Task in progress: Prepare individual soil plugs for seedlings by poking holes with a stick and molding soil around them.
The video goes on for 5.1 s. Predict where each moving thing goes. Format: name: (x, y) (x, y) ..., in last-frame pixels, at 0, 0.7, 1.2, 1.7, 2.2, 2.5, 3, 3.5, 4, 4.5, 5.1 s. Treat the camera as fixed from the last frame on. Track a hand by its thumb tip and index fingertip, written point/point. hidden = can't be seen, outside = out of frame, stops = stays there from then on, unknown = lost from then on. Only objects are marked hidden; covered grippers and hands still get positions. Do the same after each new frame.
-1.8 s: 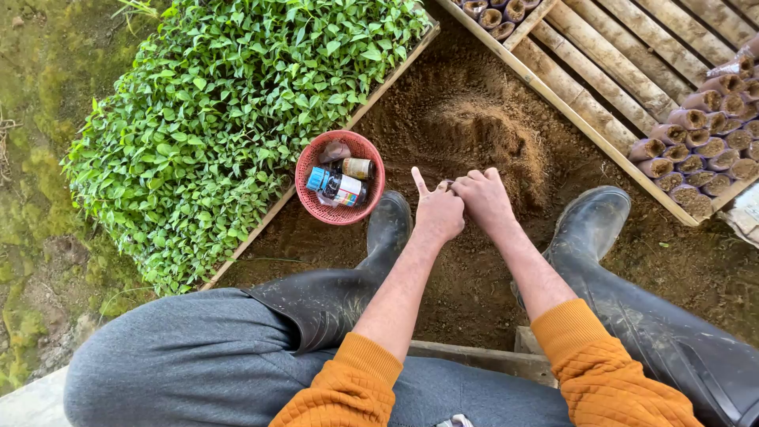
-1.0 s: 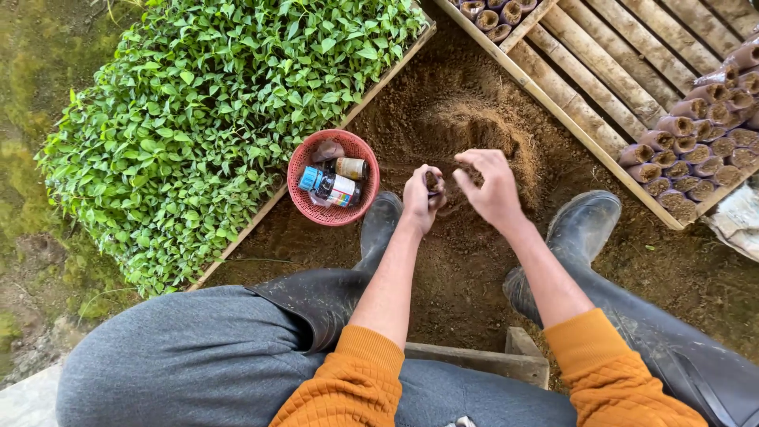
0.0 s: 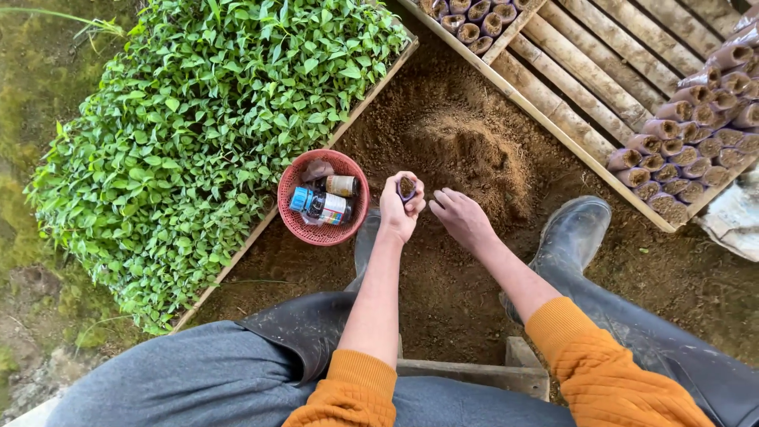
soil-filled plastic seedling tube: (407, 190) (445, 194) (456, 196) (465, 200) (465, 202) (468, 203) (456, 196) (444, 192) (444, 187) (444, 193) (394, 178)
left hand: (404, 172)/(414, 178) (443, 180)/(452, 189) (454, 177)/(468, 191) (469, 180)/(475, 196) (475, 181)/(475, 196) (479, 187)/(475, 203) (464, 179)/(462, 197) (449, 168)/(447, 189) (451, 165)/(456, 184) (449, 170)/(460, 183) (387, 161)/(401, 164)
right hand: (439, 211)/(434, 203) (453, 201)/(446, 189) (468, 210)/(457, 205) (472, 194)/(471, 191) (475, 195)/(474, 191) (473, 191)/(479, 194) (477, 199)/(466, 192) (451, 201)/(451, 188) (453, 194)/(450, 194) (461, 200)/(447, 196) (418, 191)/(412, 174)

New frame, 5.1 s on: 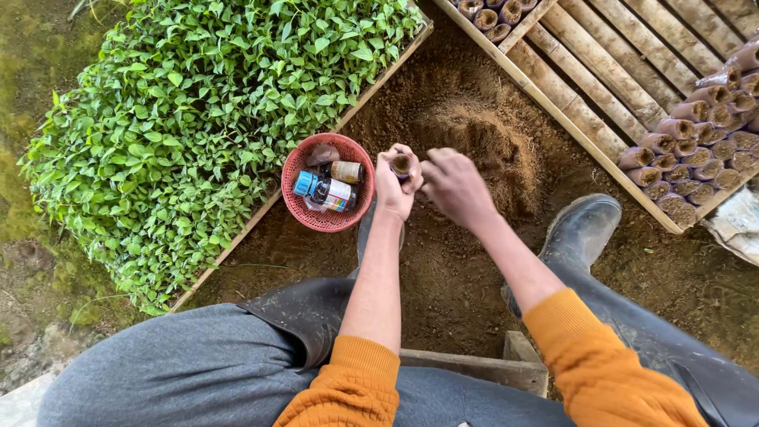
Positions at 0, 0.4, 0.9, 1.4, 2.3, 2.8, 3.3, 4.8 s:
soil-filled plastic seedling tube: (401, 167) (400, 169) (433, 187) (454, 190) (461, 181) (463, 176) (452, 177) (453, 189)
left hand: (395, 149)/(408, 153) (395, 151)/(409, 153) (430, 171)/(443, 177) (452, 171)/(457, 183) (459, 156)/(474, 166) (466, 152)/(476, 166) (439, 147)/(463, 161) (456, 165)/(465, 179)
right hand: (424, 182)/(419, 164) (437, 213)/(435, 191) (452, 183)/(449, 175) (467, 195)/(457, 177) (470, 197)/(466, 180) (471, 185)/(472, 178) (483, 177)/(484, 166) (472, 194)/(458, 180)

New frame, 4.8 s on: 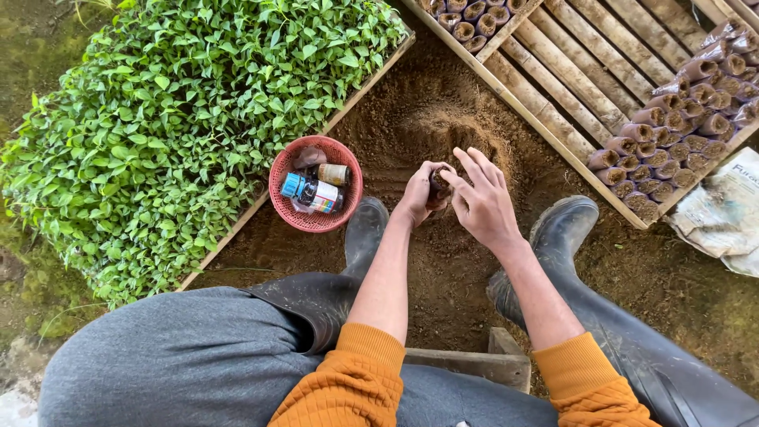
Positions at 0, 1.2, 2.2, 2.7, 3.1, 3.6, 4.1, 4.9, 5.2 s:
soil-filled plastic seedling tube: (439, 184) (440, 181) (438, 182) (410, 174) (433, 184) (442, 182) (435, 188) (420, 185) (438, 186)
left hand: (440, 162)/(449, 175) (444, 161)/(444, 176) (440, 162)/(448, 176) (410, 157)/(420, 169) (432, 167)/(443, 180) (445, 156)/(452, 172) (435, 166)/(450, 175) (420, 167)/(426, 184) (440, 169)/(441, 187)
right hand: (457, 187)/(443, 174) (448, 185)/(446, 180) (444, 194)/(444, 170) (454, 204)/(449, 202) (456, 177)/(453, 172) (440, 193)/(446, 168) (434, 203)/(435, 177) (457, 194)/(450, 188) (443, 184)/(444, 171)

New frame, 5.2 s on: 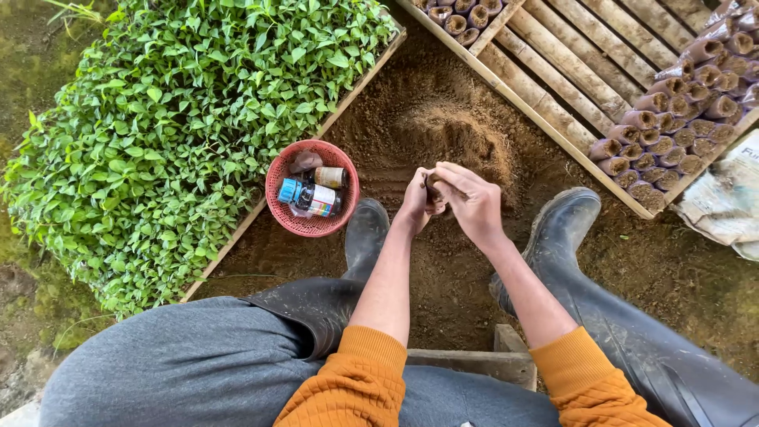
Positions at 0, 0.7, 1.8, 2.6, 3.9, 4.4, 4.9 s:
soil-filled plastic seedling tube: (432, 186) (442, 191) (433, 194) (432, 195) (440, 189) (678, 57) (639, 112)
left hand: (433, 169)/(434, 187) (444, 166)/(452, 177) (434, 176)/(448, 185) (432, 176)/(447, 187) (421, 166)/(447, 183) (465, 227)/(428, 185) (466, 237)/(426, 187)
right hand: (435, 185)/(435, 172) (435, 206)/(439, 176) (434, 208)/(431, 179) (433, 208)/(428, 182) (437, 192)/(434, 183) (646, 88)/(647, 59) (625, 125)/(621, 118)

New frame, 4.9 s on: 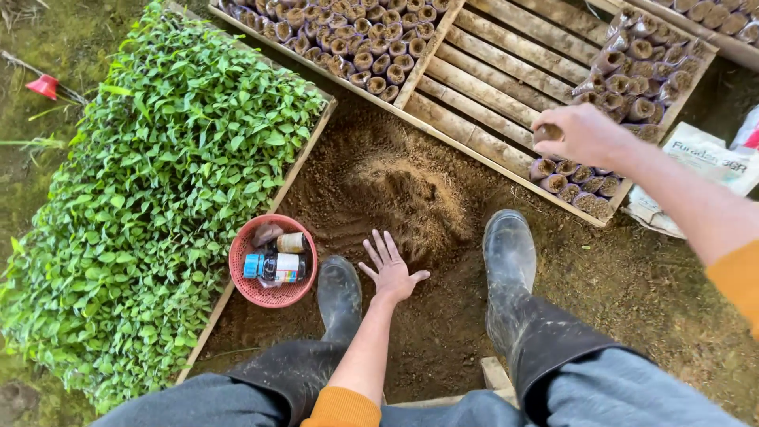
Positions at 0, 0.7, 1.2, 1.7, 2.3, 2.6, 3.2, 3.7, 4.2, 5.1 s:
soil-filled plastic seedling tube: (548, 135) (530, 170) (532, 170) (532, 172) (536, 168) stops
left hand: (431, 273)/(383, 232) (431, 275)/(386, 233) (433, 273)/(385, 232) (433, 274)/(385, 232) (423, 270)/(389, 234) (391, 226)/(392, 220) (356, 218)/(372, 217) (211, 272)/(220, 268) (252, 290)/(257, 293) (260, 290)/(252, 277)
right hand: (540, 148)/(537, 141) (523, 179)/(515, 167) (529, 169)/(518, 169) (527, 174)/(521, 168) (549, 132)/(530, 102) (420, 209)/(417, 200) (408, 275)/(386, 245) (340, 250)/(339, 249) (268, 286)/(270, 286) (263, 281)/(265, 281)

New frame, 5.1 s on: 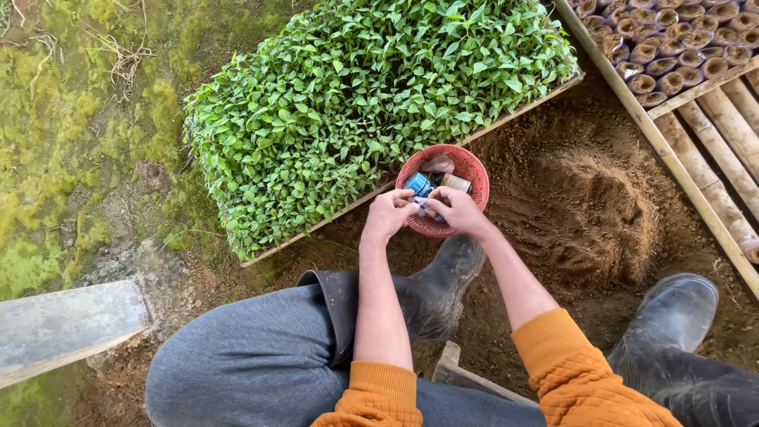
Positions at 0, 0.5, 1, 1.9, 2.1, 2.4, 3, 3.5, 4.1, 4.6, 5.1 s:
empty clear plastic sleeve: (421, 205) (497, 188) (589, 218) (623, 234) (613, 231) (619, 214) (612, 224) (624, 216) (612, 215) (604, 216) (604, 220)
left hand: (421, 209)/(414, 194) (494, 191)/(491, 190) (588, 225)/(587, 218) (630, 217)/(626, 220) (626, 216)/(625, 215) (618, 223)/(615, 217) (604, 219)/(605, 221) (591, 197)/(590, 200) (602, 208)/(588, 196) (592, 207)/(582, 191) (599, 216)/(591, 193)
right hand: (426, 202)/(426, 204) (491, 198)/(497, 187) (598, 218)/(602, 209) (636, 234)/(641, 217) (610, 234)/(613, 225) (618, 218)/(613, 218) (613, 221)/(616, 216) (635, 210)/(637, 213) (609, 211)/(612, 214) (615, 219)/(611, 220) (608, 218)/(604, 219)

